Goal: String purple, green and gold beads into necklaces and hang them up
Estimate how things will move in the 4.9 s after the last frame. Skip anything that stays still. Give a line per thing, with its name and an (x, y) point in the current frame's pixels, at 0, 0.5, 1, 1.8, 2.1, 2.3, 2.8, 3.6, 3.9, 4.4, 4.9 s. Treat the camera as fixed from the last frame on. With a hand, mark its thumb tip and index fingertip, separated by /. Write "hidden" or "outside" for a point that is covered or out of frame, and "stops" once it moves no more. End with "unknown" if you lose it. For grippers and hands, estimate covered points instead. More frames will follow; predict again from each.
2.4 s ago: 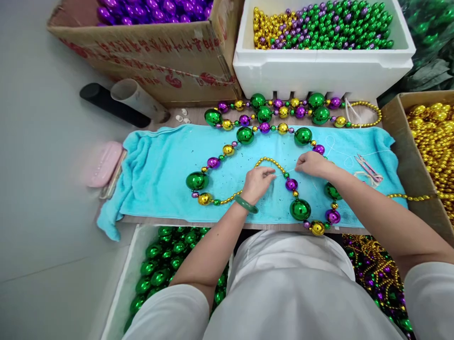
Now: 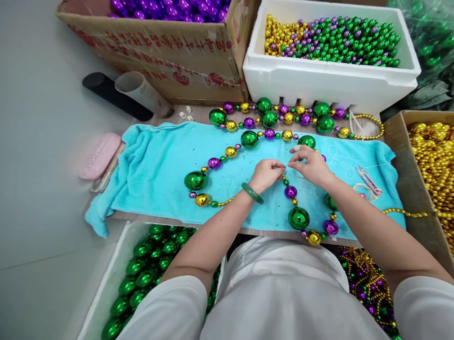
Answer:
left hand: (285, 169)/(286, 170) (288, 168)/(286, 172) (282, 170)/(283, 171) (285, 173)/(286, 174) (270, 179)/(272, 182) (262, 181)/(265, 185) (273, 170)/(272, 172) (288, 170)/(286, 172) (289, 173)/(291, 167) (293, 171)/(291, 175) (289, 173)/(289, 172)
right hand: (289, 164)/(290, 166) (287, 165)/(283, 160) (286, 173)/(282, 172) (289, 175)/(288, 175) (308, 173)/(303, 174) (315, 173)/(311, 174) (303, 163)/(305, 162) (293, 166)/(295, 167) (296, 164)/(296, 167) (293, 166)/(287, 165) (291, 177)/(288, 180)

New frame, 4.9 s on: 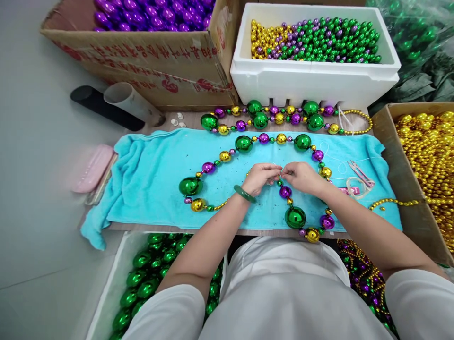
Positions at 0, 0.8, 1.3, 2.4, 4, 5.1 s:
purple, green and gold bead necklace: (264, 171) (269, 171) (268, 171) (275, 171) (289, 181) (280, 174)
small metal thread snips: (360, 174) (360, 174) (360, 174) (360, 174) (364, 169) (315, 168)
left hand: (282, 172)/(283, 171) (277, 170)/(283, 163) (260, 174)/(262, 176) (272, 156)/(271, 163) (295, 175)/(288, 178) (300, 169)/(300, 164)
right hand: (285, 176)/(282, 179) (279, 174)/(281, 173) (311, 169)/(308, 171) (290, 150)/(295, 152) (356, 169)/(358, 168) (298, 178)/(301, 174)

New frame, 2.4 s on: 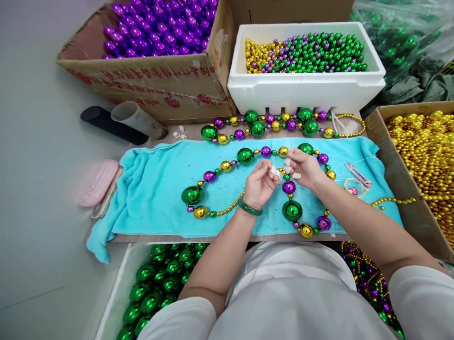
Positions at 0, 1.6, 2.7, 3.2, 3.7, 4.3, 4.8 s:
purple, green and gold bead necklace: (273, 176) (286, 184) (278, 178) (277, 175) (282, 176) (271, 180) (270, 181)
small metal thread snips: (358, 176) (356, 169) (306, 171) (331, 171) (394, 143) (304, 168) (312, 161)
left hand: (269, 161)/(269, 168) (291, 179)/(285, 182) (297, 173)/(297, 168) (296, 174)/(295, 168) (299, 173)/(296, 168) (288, 173)/(291, 170) (293, 167)/(289, 172)
right hand: (286, 155)/(292, 156) (353, 170)/(355, 169) (296, 182)/(298, 177) (331, 176)/(327, 168) (376, 156)/(376, 154) (294, 178)/(298, 179) (309, 164)/(302, 169)

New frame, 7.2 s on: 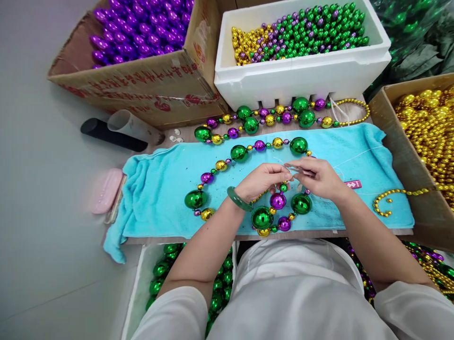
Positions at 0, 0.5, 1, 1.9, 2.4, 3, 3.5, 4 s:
small metal thread snips: (299, 170) (399, 203) (367, 175) stops
pink lighter: (352, 184) (352, 184) (343, 183) (317, 175) (299, 177) (298, 165) stops
left hand: (294, 176)/(291, 182) (288, 168)/(286, 174) (285, 182)/(287, 173) (286, 182)/(289, 172) (284, 183)/(287, 171) (285, 183)/(288, 166) (286, 181)/(289, 168) (287, 180)/(287, 163)
right hand: (294, 178)/(291, 174) (372, 203)/(372, 205) (348, 186)/(344, 179) (297, 180)/(298, 179) (286, 179)/(290, 183) (284, 171)/(291, 174) (285, 170)/(291, 172) (302, 163)/(293, 165)

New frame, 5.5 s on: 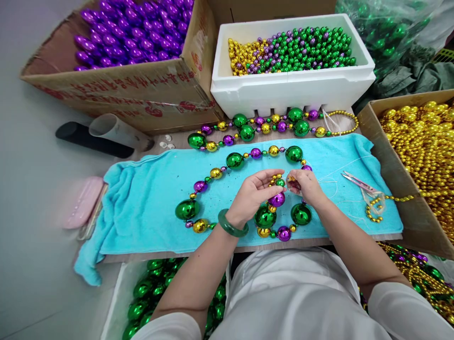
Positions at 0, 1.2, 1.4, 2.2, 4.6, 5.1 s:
pink lighter: (293, 181) (293, 180) (299, 179) (335, 165) stops
left hand: (285, 189)/(285, 173) (286, 191)/(286, 172) (283, 190)/(283, 170) (275, 200)/(269, 191) outside outside
right hand: (289, 171)/(290, 184) (290, 171)/(294, 187) (299, 166)/(296, 181) (271, 215)/(269, 185) unknown

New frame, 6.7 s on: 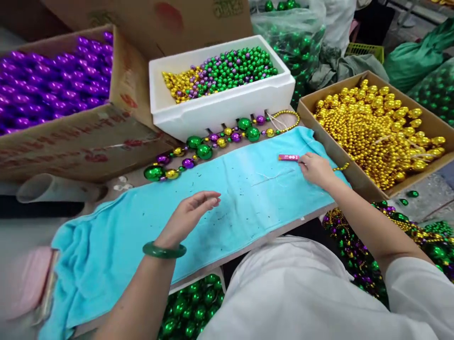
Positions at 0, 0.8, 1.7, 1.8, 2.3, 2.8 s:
left hand: (219, 198)/(220, 196) (221, 194)/(227, 192) (251, 200)/(256, 196) (235, 185)/(247, 182) (205, 179)/(234, 174) (204, 187)/(232, 178)
right hand: (299, 164)/(298, 164) (276, 193)/(277, 192) (282, 180)/(278, 183) (279, 183)/(273, 186) (245, 188)/(243, 182) (245, 182)/(243, 186)

